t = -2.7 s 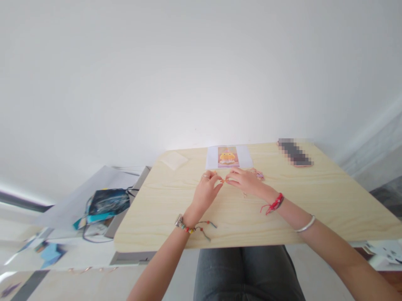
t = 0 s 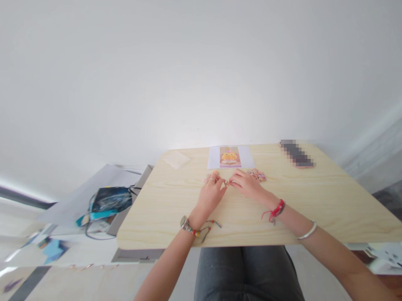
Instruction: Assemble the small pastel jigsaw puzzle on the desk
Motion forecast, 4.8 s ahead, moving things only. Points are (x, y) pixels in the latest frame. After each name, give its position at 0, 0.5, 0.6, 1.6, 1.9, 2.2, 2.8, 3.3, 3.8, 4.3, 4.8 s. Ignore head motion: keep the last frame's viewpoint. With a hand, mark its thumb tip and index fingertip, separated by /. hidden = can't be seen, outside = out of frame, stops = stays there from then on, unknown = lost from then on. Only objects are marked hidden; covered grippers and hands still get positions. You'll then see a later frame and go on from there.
left hand: (224, 187)/(226, 183) (214, 186)/(215, 183) (213, 185)/(215, 182) (215, 187)/(216, 184) (227, 186)/(228, 182) (247, 178)/(247, 175) (243, 187)/(244, 180) (241, 197)/(240, 195) (236, 189)/(236, 194) (230, 198)/(231, 197) (208, 187)/(209, 189)
right hand: (231, 183)/(230, 185) (220, 184)/(220, 185) (220, 184)/(220, 185) (221, 183)/(222, 185) (235, 181)/(234, 184) (254, 174)/(253, 177) (264, 179)/(261, 180) (246, 195)/(246, 197) (246, 191)/(243, 192) (238, 193)/(237, 196) (218, 183)/(218, 185)

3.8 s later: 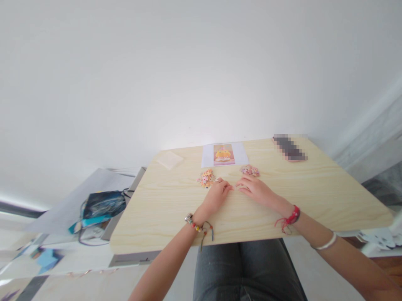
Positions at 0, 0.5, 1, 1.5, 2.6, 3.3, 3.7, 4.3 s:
pile of pastel pink and purple puzzle pieces: (250, 171) (250, 171) (250, 171) (250, 171) (244, 173) (235, 174) (235, 174) (236, 179)
left hand: (230, 187)/(231, 191) (225, 196)/(225, 195) (202, 186)/(204, 188) (205, 186)/(205, 186) (239, 183)/(241, 173) (236, 195)/(237, 179) (236, 198)/(233, 182) (235, 188)/(234, 178)
right hand: (240, 188)/(237, 189) (232, 190)/(232, 193) (213, 182)/(213, 183) (226, 175)/(225, 176) (242, 180)/(239, 175) (245, 194)/(235, 185) (243, 192)/(232, 182) (238, 187)/(231, 174)

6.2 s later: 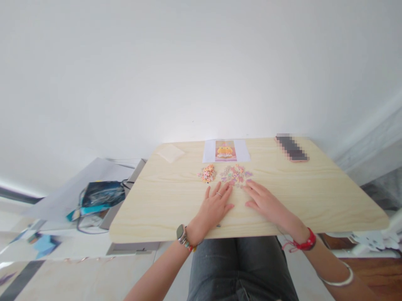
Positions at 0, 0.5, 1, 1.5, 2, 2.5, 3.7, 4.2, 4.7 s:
left hand: (232, 205)/(233, 188) (233, 205)/(234, 187) (231, 203)/(233, 186) (219, 195)/(219, 184) (215, 194)/(215, 191) (217, 197)/(218, 195) (223, 198)/(225, 191) (222, 187)/(221, 183) (224, 189)/(224, 182)
right hand: (247, 201)/(242, 188) (248, 198)/(240, 186) (246, 169)/(244, 170) (242, 167)/(241, 170) (250, 178)/(247, 182) (243, 177)/(240, 175) (243, 169)/(242, 170) (233, 170)/(230, 170) (232, 168)/(232, 168)

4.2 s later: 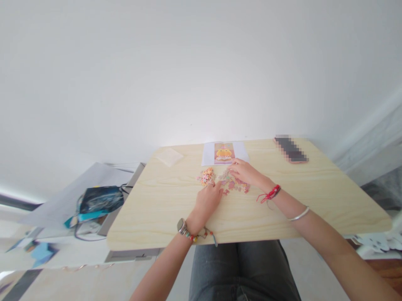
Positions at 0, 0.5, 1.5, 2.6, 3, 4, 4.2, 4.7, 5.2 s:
left hand: (221, 190)/(221, 186) (223, 192)/(224, 185) (222, 193)/(225, 186) (236, 186)/(237, 177) (238, 190)/(236, 188) (231, 187)/(234, 182) (227, 188)/(229, 185) (227, 191)/(228, 188) (222, 193)/(224, 189)
right hand: (232, 172)/(229, 173) (231, 171)/(232, 171) (246, 175)/(239, 173) (251, 181)/(247, 179) (247, 177)/(246, 178) (245, 174)/(246, 174) (245, 173)/(246, 173) (250, 173)/(245, 171) (246, 173)/(245, 174)

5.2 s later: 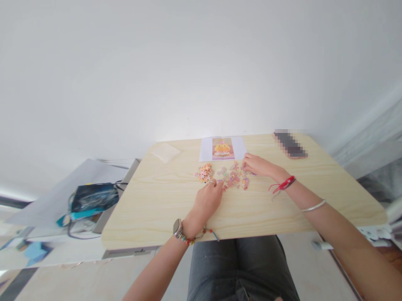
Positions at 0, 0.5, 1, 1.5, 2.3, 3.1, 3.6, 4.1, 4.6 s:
small pink-purple puzzle piece: hidden (231, 188) (227, 199) (227, 201) (227, 201) (227, 201) (227, 201) (230, 204) (230, 204)
small pastel pink puzzle piece: hidden hidden hidden hidden hidden hidden (223, 167) (234, 202) (234, 203)
left hand: (220, 190)/(222, 185) (218, 196)/(220, 193) (222, 203)/(223, 202) (221, 197)/(222, 191) (222, 186)/(220, 185) (221, 204)/(221, 199) (226, 203)/(225, 202) (227, 205)/(228, 205) (227, 205)/(228, 205)
right hand: (245, 169)/(244, 169) (235, 190)/(235, 189) (228, 201)/(229, 201) (248, 185)/(243, 178) (243, 180)/(240, 169) (218, 172)/(220, 175) (223, 172)/(224, 172) (237, 203)/(239, 205) (234, 204)/(236, 208)

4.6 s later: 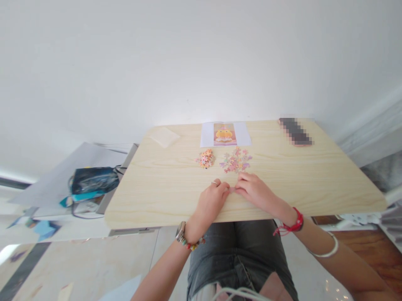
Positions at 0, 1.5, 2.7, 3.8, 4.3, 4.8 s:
small pastel lilac puzzle piece: hidden hidden hidden hidden (238, 154) (244, 176)
left hand: (227, 191)/(228, 190) (221, 186)/(222, 179) (217, 183)/(218, 178) (218, 182)/(220, 179) (222, 186)/(224, 183) (225, 189)/(226, 187)
right hand: (235, 189)/(237, 193) (249, 178)/(244, 179) (242, 162)/(239, 164) (240, 160)/(239, 161) (239, 158)/(238, 158) (246, 181)/(245, 180)

